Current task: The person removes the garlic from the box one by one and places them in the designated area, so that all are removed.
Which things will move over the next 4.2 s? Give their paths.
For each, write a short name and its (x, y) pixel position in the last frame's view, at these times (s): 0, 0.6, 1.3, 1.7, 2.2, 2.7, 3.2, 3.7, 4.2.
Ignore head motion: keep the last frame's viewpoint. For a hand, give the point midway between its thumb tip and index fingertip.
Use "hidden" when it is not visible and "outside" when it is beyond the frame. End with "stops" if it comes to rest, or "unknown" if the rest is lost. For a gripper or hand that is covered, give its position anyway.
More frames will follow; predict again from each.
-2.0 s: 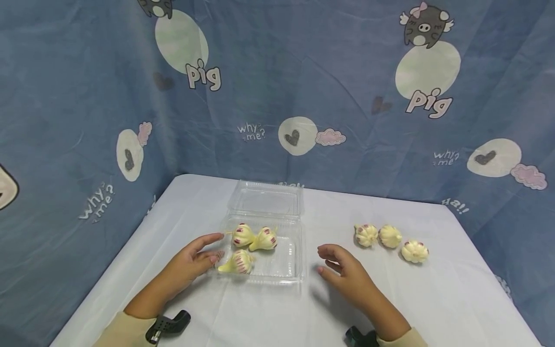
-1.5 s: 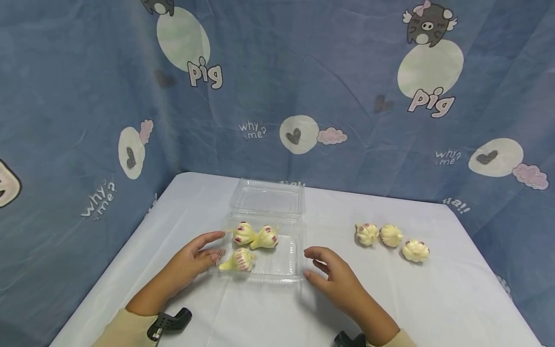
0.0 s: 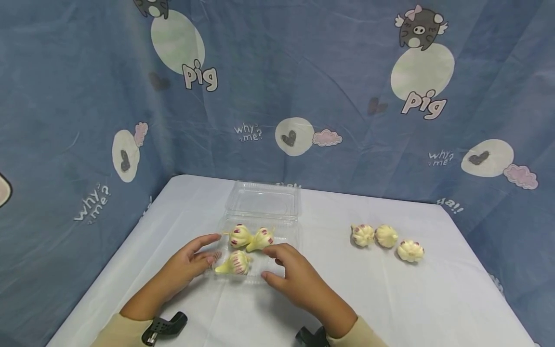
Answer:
right hand: (250, 261) (240, 262) (231, 258) (225, 256) stops

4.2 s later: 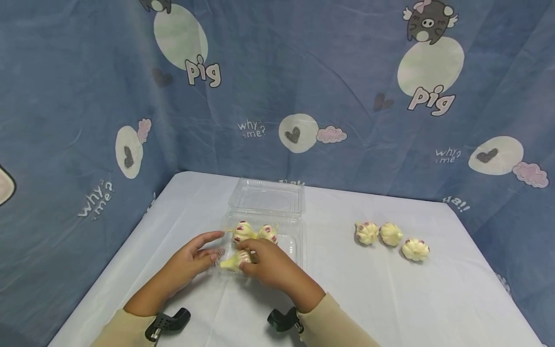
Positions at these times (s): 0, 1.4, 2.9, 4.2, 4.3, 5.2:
garlic bulb with purple stripes: (240, 259) (242, 248) (273, 234) (308, 232) (310, 232) (322, 240)
right hand: (227, 255) (234, 243) (265, 231) (299, 229) (301, 230) (313, 237)

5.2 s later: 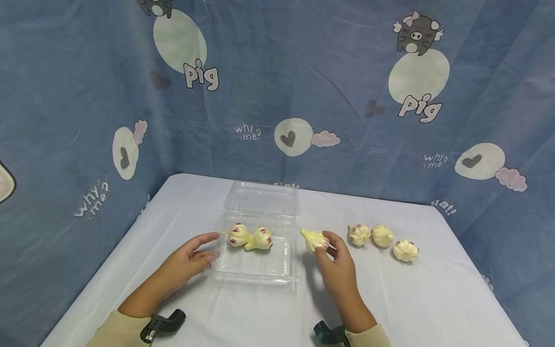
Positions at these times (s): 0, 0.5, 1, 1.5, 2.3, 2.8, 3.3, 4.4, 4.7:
garlic bulb with purple stripes: (317, 241) (324, 244) (331, 247) (339, 249) (354, 250) (362, 252) (367, 255) stops
right hand: (308, 238) (315, 242) (322, 244) (329, 245) (345, 246) (353, 249) stops

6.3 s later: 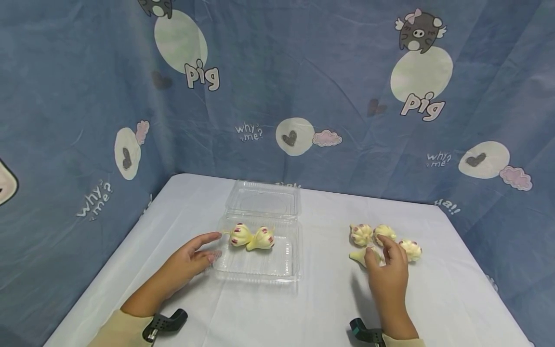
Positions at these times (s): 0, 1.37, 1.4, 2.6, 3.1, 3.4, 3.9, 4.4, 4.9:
right hand: (359, 242) (302, 251) (301, 251) (266, 241) (261, 238) (260, 236) (255, 233) (253, 231) (251, 231)

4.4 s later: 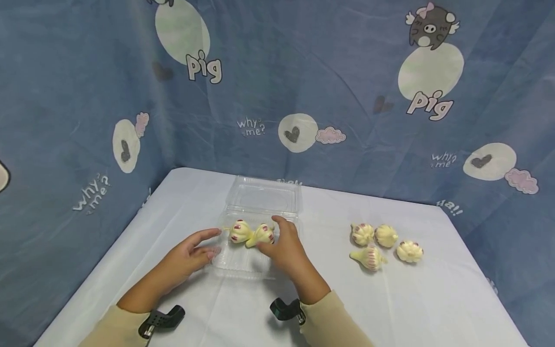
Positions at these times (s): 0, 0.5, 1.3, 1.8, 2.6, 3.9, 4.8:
garlic bulb with purple spots: (262, 235) (262, 235) (262, 236) (262, 236) (262, 233) (265, 225) (274, 218)
right hand: (254, 228) (251, 228) (249, 233) (250, 235) (253, 232) (254, 223) (265, 216)

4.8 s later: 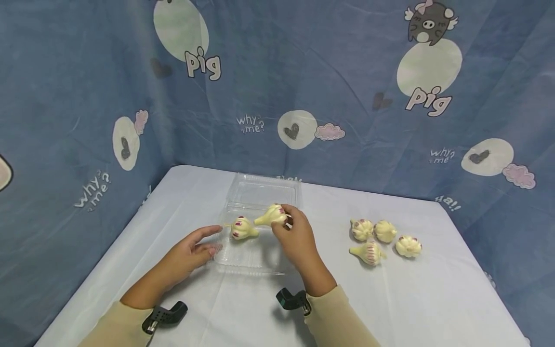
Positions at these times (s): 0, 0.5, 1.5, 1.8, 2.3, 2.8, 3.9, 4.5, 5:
garlic bulb with purple spots: (274, 215) (288, 217) (298, 226) (300, 227) (308, 232) (316, 234) (329, 238) (339, 238) (352, 241)
right hand: (265, 213) (279, 215) (289, 224) (291, 226) (299, 231) (306, 233) (320, 237) (331, 238) (343, 240)

